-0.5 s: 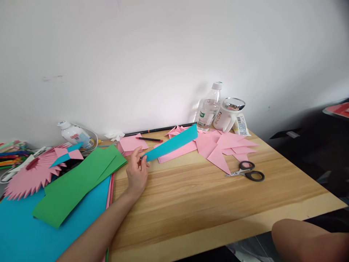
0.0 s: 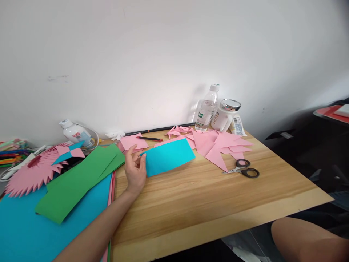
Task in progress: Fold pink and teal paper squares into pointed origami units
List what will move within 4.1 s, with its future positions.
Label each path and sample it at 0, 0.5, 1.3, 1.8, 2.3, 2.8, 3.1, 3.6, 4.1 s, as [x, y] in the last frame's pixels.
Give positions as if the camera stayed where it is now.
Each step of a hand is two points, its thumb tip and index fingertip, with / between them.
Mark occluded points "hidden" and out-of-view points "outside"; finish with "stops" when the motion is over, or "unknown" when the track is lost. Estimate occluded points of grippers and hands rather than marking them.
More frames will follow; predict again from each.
teal paper rectangle: [168, 157] [169, 159] [170, 159] [176, 170] [169, 162] [161, 159] [161, 159] [162, 167] [168, 178]
black-handled scissors: [243, 169] [237, 168] [241, 179] [194, 148] [181, 153] [187, 146] [186, 147] [185, 154] [183, 163]
pink paper triangle: [238, 155] [238, 155] [243, 164] [247, 166] stops
left hand: [161, 154]/[153, 145] [160, 153]/[159, 153] [160, 153]/[161, 152] [166, 154]/[165, 154] [172, 155]/[165, 167] [167, 153]/[162, 165] [168, 152]/[163, 165] [164, 150]/[159, 157] [174, 157]/[169, 164]

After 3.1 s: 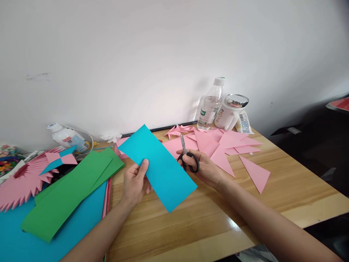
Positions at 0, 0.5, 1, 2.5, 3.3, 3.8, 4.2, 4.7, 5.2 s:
teal paper rectangle: [158, 167] [160, 176] [166, 190] [170, 194] [168, 194] [171, 198] stops
black-handled scissors: [186, 155] [184, 164] [182, 176] [183, 176] [186, 179] stops
left hand: [166, 160]/[161, 173] [161, 157]/[156, 164] [172, 165]/[167, 172] [175, 169]/[169, 183] [175, 169]/[169, 180] [177, 171]/[172, 180] [178, 170]/[173, 179] stops
right hand: [198, 155]/[193, 153] [195, 171]/[191, 165] [188, 183]/[184, 174] [184, 186]/[186, 178] [185, 185]/[192, 180] [185, 188]/[186, 176] [184, 189]/[186, 176] [185, 187]/[193, 179] [187, 185]/[196, 179]

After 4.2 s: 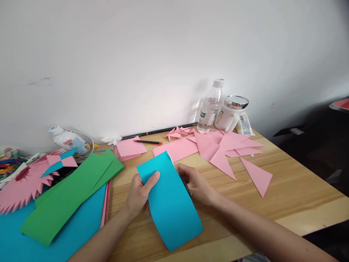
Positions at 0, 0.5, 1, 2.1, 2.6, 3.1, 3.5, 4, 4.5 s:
teal paper rectangle: [169, 201] [169, 201] [169, 203] [171, 201] [168, 173] [166, 166] [176, 174] [189, 190] [191, 191]
black-handled scissors: [185, 184] [184, 183] [184, 183] [188, 161] [219, 165] [249, 170] [274, 173] stops
left hand: [177, 173]/[173, 182] [178, 174]/[173, 183] [177, 173]/[175, 181] [178, 173]/[176, 183] [175, 168]/[170, 175] [173, 170]/[170, 174] [184, 193]/[192, 179] [185, 198]/[198, 184] [176, 186]/[187, 177]
right hand: [183, 192]/[186, 179] [184, 191]/[193, 182] [186, 188]/[195, 182] [196, 166]/[199, 158] unknown

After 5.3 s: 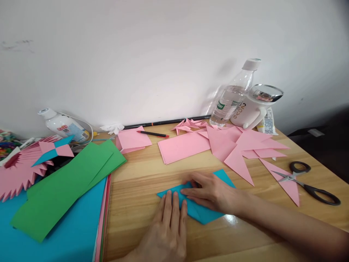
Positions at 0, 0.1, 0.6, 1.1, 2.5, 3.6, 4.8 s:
left hand: [197, 226]/[200, 203] [195, 225]/[199, 202] [194, 227]/[198, 203] [195, 227]/[198, 203] [197, 227]/[199, 201] [195, 224]/[198, 200] outside/[205, 208]

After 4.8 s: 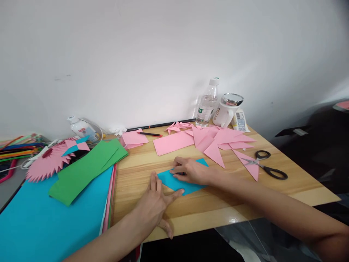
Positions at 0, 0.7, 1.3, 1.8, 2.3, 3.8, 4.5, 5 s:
teal paper rectangle: [184, 180] [187, 175] [187, 179] [174, 179] [171, 172] [172, 168] stops
left hand: [187, 246]/[192, 189] [187, 244]/[190, 192] [173, 233]/[191, 192] [175, 190]/[176, 184] [181, 168]/[181, 168] [181, 177]/[195, 174] [182, 175]/[195, 174] [179, 175]/[194, 174]
right hand: [190, 176]/[187, 176] [191, 192]/[192, 193] [221, 171]/[217, 169] [206, 171]/[200, 164] [200, 177]/[192, 169] [200, 170]/[192, 165] [200, 176]/[188, 165] [200, 179]/[187, 161]

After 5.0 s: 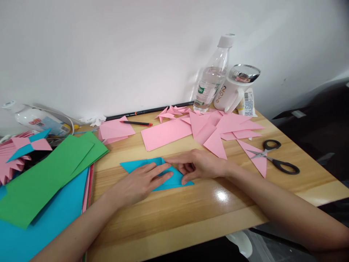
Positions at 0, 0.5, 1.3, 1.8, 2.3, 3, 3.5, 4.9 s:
left hand: [169, 179]/[188, 175] [171, 177]/[173, 180] [181, 184]/[177, 181] [184, 188]/[174, 184] [184, 188]/[174, 184] [184, 189]/[174, 184] [185, 189]/[186, 179] [183, 186]/[190, 179]
right hand: [195, 185]/[178, 161] [196, 187]/[178, 166] [195, 189]/[179, 171] [196, 188]/[177, 166] [196, 188]/[177, 167] [195, 188]/[177, 167] [200, 186]/[192, 181] [203, 187]/[200, 186]

